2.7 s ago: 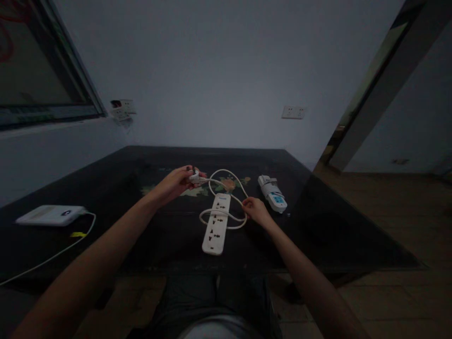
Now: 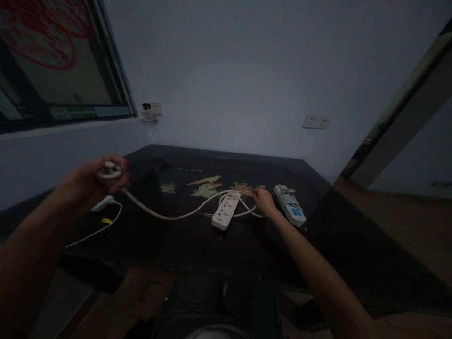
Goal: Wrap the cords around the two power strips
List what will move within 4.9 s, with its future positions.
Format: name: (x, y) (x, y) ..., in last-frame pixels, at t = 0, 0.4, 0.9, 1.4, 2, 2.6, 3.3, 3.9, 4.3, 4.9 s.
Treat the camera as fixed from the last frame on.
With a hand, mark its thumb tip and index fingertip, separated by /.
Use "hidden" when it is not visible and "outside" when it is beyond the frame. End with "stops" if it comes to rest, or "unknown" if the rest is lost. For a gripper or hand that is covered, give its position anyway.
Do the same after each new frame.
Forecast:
white Philips power strip with cord: (226, 210) (228, 209) (228, 208) (228, 215) (228, 208) (235, 207) (235, 207) (238, 207) (233, 204) (218, 176)
left hand: (106, 161)/(123, 171) (190, 189)/(189, 198) (251, 263)/(251, 246) (246, 199)/(247, 198) (230, 184)/(230, 185) (188, 173)/(188, 174) (191, 190)/(193, 180) (246, 207)/(235, 196) (240, 203)/(230, 201) (221, 175)/(223, 174)
right hand: (254, 194)/(251, 193) (254, 195)/(251, 194) (254, 195)/(251, 194) (254, 195)/(251, 194) (255, 195)/(253, 194) (258, 197)/(256, 196) (259, 198)/(258, 196) (217, 270)/(214, 257) (212, 266)/(211, 264) (249, 255)/(252, 251)

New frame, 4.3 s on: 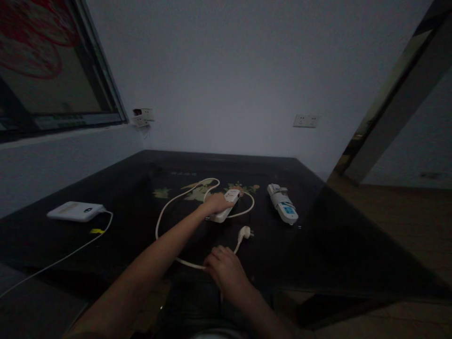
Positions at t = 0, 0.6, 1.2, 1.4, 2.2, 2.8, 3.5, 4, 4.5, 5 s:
white Philips power strip with cord: (226, 206) (208, 179) (223, 194) (217, 196) (218, 194) (217, 190) (218, 192) (218, 191) (219, 196) (220, 197)
left hand: (233, 205)/(224, 203) (210, 178)/(213, 177) (229, 194)/(221, 185) (222, 191)/(219, 188) (224, 196)/(216, 181) (221, 192)/(213, 179) (223, 193)/(217, 178) (223, 195)/(218, 179) (223, 195)/(220, 181) (222, 195)/(222, 185)
right hand: (205, 270)/(205, 268) (242, 257)/(246, 252) (249, 182)/(237, 196) (248, 185)/(242, 192) (244, 190)/(240, 185) (224, 205)/(219, 197) (246, 184)/(239, 184) (209, 209)/(208, 196) (222, 206)/(221, 189) (232, 201)/(228, 186)

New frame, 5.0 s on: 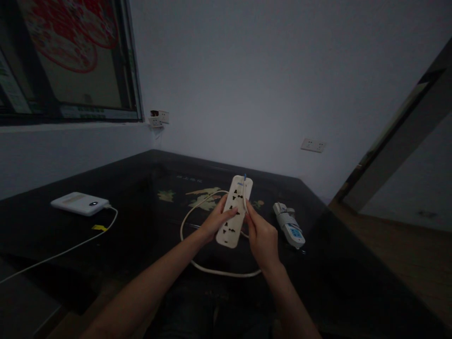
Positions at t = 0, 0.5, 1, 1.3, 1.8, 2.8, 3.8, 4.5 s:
white Philips power strip with cord: (234, 211) (230, 242) (229, 265) (224, 271) (224, 265) (228, 238) (227, 250) (229, 264)
left hand: (239, 210)/(236, 199) (231, 231)/(240, 225) (232, 263)/(233, 234) (228, 266)/(229, 236) (229, 263)/(225, 235) (224, 261)/(224, 224) (233, 256)/(223, 221) (233, 259)/(219, 220)
right hand: (248, 218)/(244, 201) (256, 238)/(247, 222) (262, 266)/(252, 252) (264, 268)/(251, 257) (260, 266)/(249, 254) (260, 242)/(247, 223) (233, 254)/(224, 238) (245, 232)/(243, 238)

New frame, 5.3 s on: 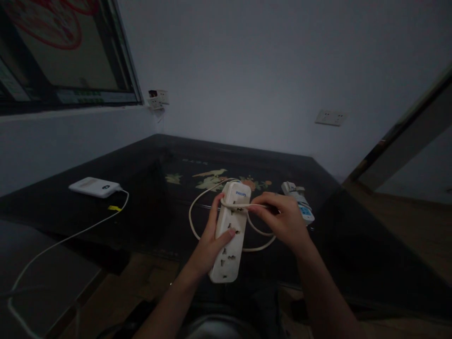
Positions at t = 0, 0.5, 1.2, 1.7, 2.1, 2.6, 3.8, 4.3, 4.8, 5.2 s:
white Philips power strip with cord: (230, 231) (219, 241) (243, 266) (226, 248) (222, 236) (219, 230) (226, 237) (240, 228) (227, 230) (206, 223)
left hand: (236, 228)/(220, 194) (217, 229)/(229, 202) (241, 285)/(260, 235) (235, 239)/(230, 210) (227, 229)/(222, 218) (220, 225)/(221, 224) (225, 223)/(238, 222) (234, 244)/(239, 228) (219, 246)/(227, 240) (179, 257)/(205, 244)
right hand: (250, 205)/(249, 210) (260, 209)/(265, 223) (248, 224)/(251, 218) (225, 201)/(229, 205) (217, 206)/(221, 208) (227, 217)/(233, 222) (246, 223)/(233, 207) (259, 223)/(247, 218) (259, 219)/(258, 214) (280, 189)/(287, 201)

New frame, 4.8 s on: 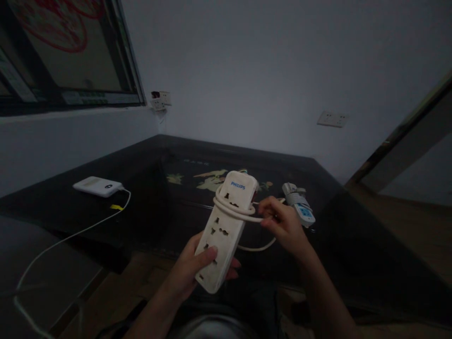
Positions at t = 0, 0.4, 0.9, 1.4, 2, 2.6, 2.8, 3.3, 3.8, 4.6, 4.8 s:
white Philips power strip with cord: (226, 230) (206, 223) (206, 224) (255, 269) (221, 214) (213, 205) (217, 210) (219, 223) (215, 232) (233, 254) (231, 250)
left hand: (218, 246)/(226, 240) (178, 255)/(204, 243) (188, 258)/(212, 243) (222, 301)/(242, 284) (207, 231)/(203, 225) (205, 220)/(200, 222) (207, 222)/(212, 220) (201, 231)/(218, 234) (197, 234)/(215, 251) (197, 264)/(219, 267) (211, 267)/(212, 262)
right hand: (258, 219)/(258, 215) (279, 190)/(286, 202) (288, 198)/(286, 206) (241, 201)/(252, 208) (225, 186)/(234, 195) (237, 209)/(238, 224) (236, 219)/(236, 232) (249, 219)/(247, 233) (259, 227)/(251, 246) (230, 200)/(238, 199) (231, 191)/(240, 187)

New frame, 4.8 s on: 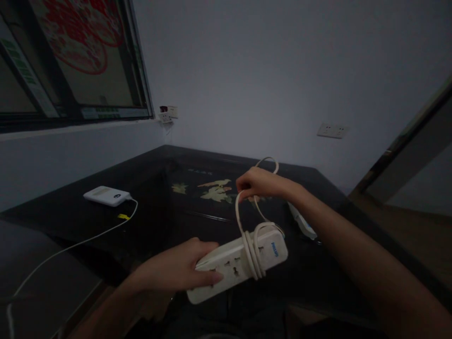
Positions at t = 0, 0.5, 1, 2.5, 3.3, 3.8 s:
white Philips power strip with cord: (239, 262) (222, 220) (212, 212) (185, 210) (202, 239) (251, 295)
left hand: (220, 278)/(220, 274) (213, 236)/(208, 236) (206, 224)/(205, 227) (171, 224)/(190, 222) (174, 260)/(202, 263) (221, 306)/(217, 293)
right hand: (238, 202)/(246, 198) (223, 198)/(228, 196) (227, 205)/(225, 216) (290, 204)/(288, 220) (283, 215)/(280, 228) (230, 210)/(235, 215)

